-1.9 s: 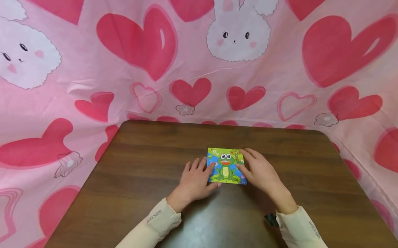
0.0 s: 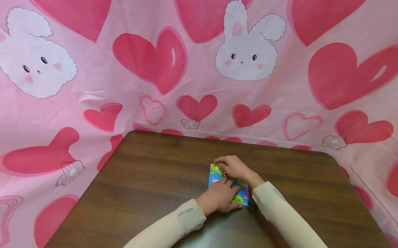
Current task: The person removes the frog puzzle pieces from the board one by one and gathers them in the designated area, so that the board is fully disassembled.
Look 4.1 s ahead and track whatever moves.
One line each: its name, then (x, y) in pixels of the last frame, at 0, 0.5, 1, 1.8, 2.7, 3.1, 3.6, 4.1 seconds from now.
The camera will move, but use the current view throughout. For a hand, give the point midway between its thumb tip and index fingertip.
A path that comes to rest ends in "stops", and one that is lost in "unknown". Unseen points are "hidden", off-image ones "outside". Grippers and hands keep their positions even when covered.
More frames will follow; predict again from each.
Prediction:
green and blue corner puzzle piece: (216, 169) (216, 169) (216, 169) (215, 169) (216, 169) (224, 164) (246, 164) (261, 168)
right hand: (216, 165) (216, 164) (215, 165) (216, 165) (214, 166) (223, 159) (247, 157) (263, 161)

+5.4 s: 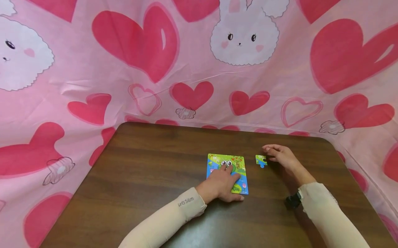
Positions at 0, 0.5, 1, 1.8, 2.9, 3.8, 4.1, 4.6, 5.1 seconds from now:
right hand: (266, 148) (266, 146) (251, 147) (228, 150) (219, 153) stops

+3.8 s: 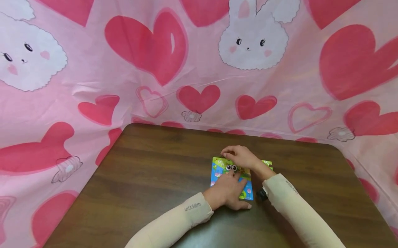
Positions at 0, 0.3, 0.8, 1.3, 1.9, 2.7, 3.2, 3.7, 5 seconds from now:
frog eyes puzzle piece: (231, 166) (231, 166) (231, 166) (231, 166) (231, 166) (232, 166) (233, 165) (246, 159) (292, 166)
right hand: (222, 156) (223, 157) (223, 157) (224, 157) (227, 161) (228, 161) (231, 159) (244, 153) (293, 161)

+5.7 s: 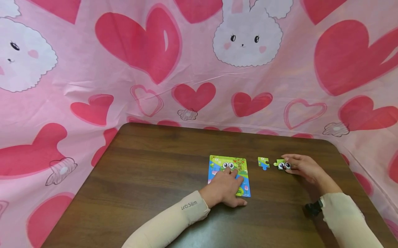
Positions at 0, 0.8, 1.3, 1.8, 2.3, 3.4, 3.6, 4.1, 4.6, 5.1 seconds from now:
right hand: (285, 159) (286, 158) (290, 157) (290, 153) (274, 150) (245, 151) (243, 152) (240, 153) (240, 155) (239, 157)

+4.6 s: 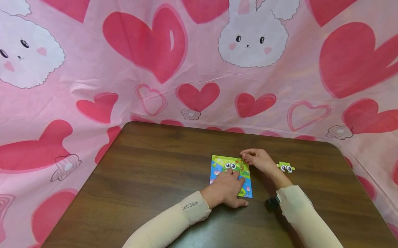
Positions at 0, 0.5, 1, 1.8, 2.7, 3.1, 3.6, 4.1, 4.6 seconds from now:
corner puzzle piece with tree: (243, 165) (243, 165) (242, 164) (250, 159) (280, 160) (294, 163) (305, 168) stops
right hand: (243, 155) (241, 157) (240, 159) (252, 154) (283, 153) (297, 156) (309, 163) (311, 162) (312, 160)

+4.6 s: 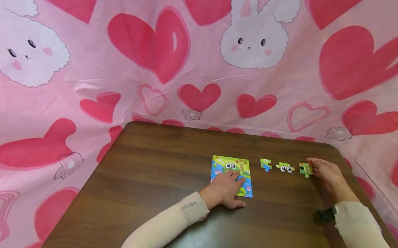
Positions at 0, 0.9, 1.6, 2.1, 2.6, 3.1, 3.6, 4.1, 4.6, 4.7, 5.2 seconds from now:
blue puzzle piece with lotus: (217, 172) (217, 172) (217, 172) (217, 172) (217, 172) (217, 172) (217, 172) (218, 172) (220, 171) (221, 171) (229, 165)
left hand: (246, 195) (246, 195) (245, 202) stops
right hand: (311, 161) (317, 160) (280, 150) (252, 152) (233, 155) (218, 160) (215, 162) (217, 167) (218, 171) (218, 170) (227, 162)

